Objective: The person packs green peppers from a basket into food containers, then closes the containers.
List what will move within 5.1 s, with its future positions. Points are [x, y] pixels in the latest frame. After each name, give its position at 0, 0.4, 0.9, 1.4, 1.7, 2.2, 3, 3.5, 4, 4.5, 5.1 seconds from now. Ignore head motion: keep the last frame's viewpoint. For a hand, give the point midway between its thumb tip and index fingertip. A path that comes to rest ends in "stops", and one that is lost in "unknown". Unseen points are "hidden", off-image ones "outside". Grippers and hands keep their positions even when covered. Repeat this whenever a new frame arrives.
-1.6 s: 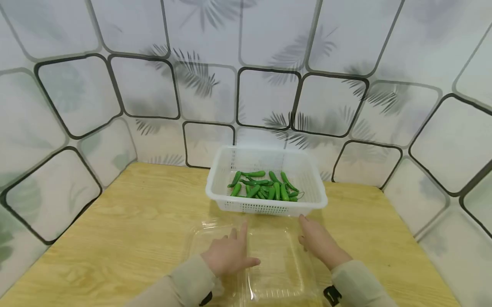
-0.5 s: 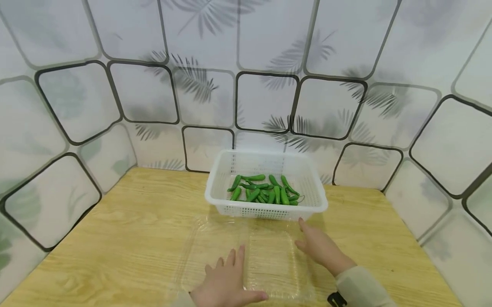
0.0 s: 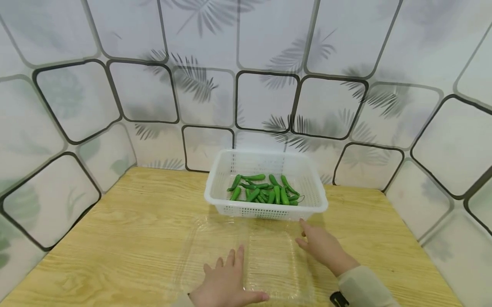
green pepper with curved tip: [284, 196] [284, 196] [284, 196] [284, 196] [284, 196] [284, 196] [281, 194] [283, 183] [285, 179] [275, 187] [268, 224]
right hand: [298, 230] [298, 228] [297, 204] [291, 198] [287, 197] [285, 197] [281, 194] [280, 184] [283, 179] [276, 190] [268, 224]

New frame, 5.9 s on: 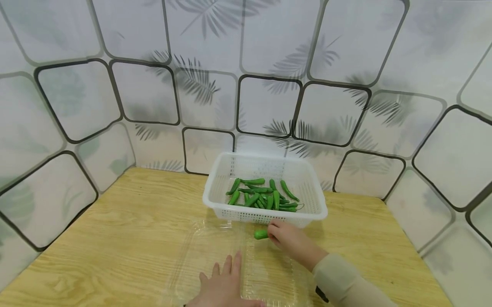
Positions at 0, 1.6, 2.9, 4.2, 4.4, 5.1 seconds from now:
slender green pepper: hidden hidden hidden [269, 199] [269, 200] [266, 187]
right hand: [270, 239] [271, 242] [277, 208] [270, 201] [271, 204] [269, 191]

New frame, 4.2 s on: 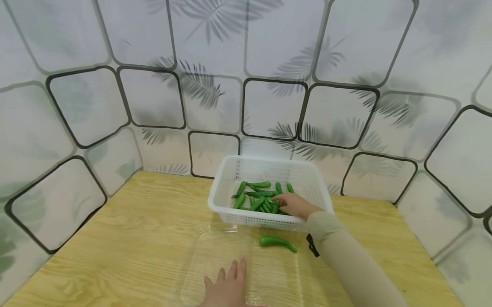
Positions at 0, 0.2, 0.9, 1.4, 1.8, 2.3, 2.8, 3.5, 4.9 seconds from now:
slender green pepper: [274, 203] [274, 204] [272, 190] [278, 191] [286, 190] [287, 202] [278, 232] [275, 243] [279, 247]
right hand: [275, 205] [277, 208] [274, 194] [281, 193] [291, 190] [291, 207] [285, 236] [284, 249] [284, 228]

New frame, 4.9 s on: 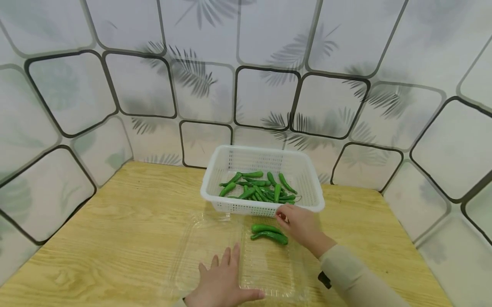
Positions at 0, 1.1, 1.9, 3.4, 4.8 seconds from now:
curved green pepper: [278, 193] [277, 194] [279, 198] [277, 200] [265, 241]
right hand: [276, 217] [279, 192] [281, 198] [277, 201] [274, 244]

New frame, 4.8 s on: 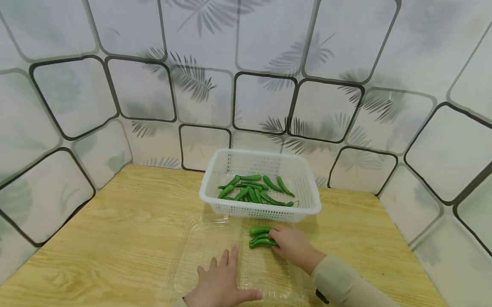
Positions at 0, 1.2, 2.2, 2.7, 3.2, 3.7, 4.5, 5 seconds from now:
thick green pepper: hidden hidden hidden hidden hidden [267, 199] [271, 194] [273, 209]
right hand: [271, 245] [269, 211] [264, 209] [265, 210] [266, 211] [270, 211] [278, 197] [278, 215]

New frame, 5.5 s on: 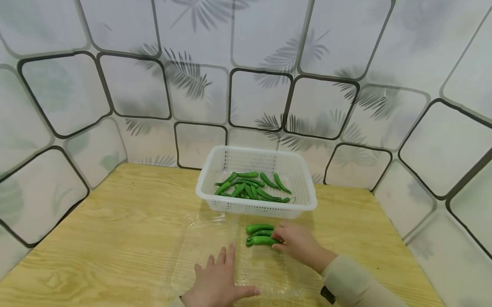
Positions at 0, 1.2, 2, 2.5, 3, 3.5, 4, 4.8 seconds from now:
right hand: [273, 244] [267, 249] [267, 249] [266, 249] [265, 248] [271, 203] [274, 199] [277, 203]

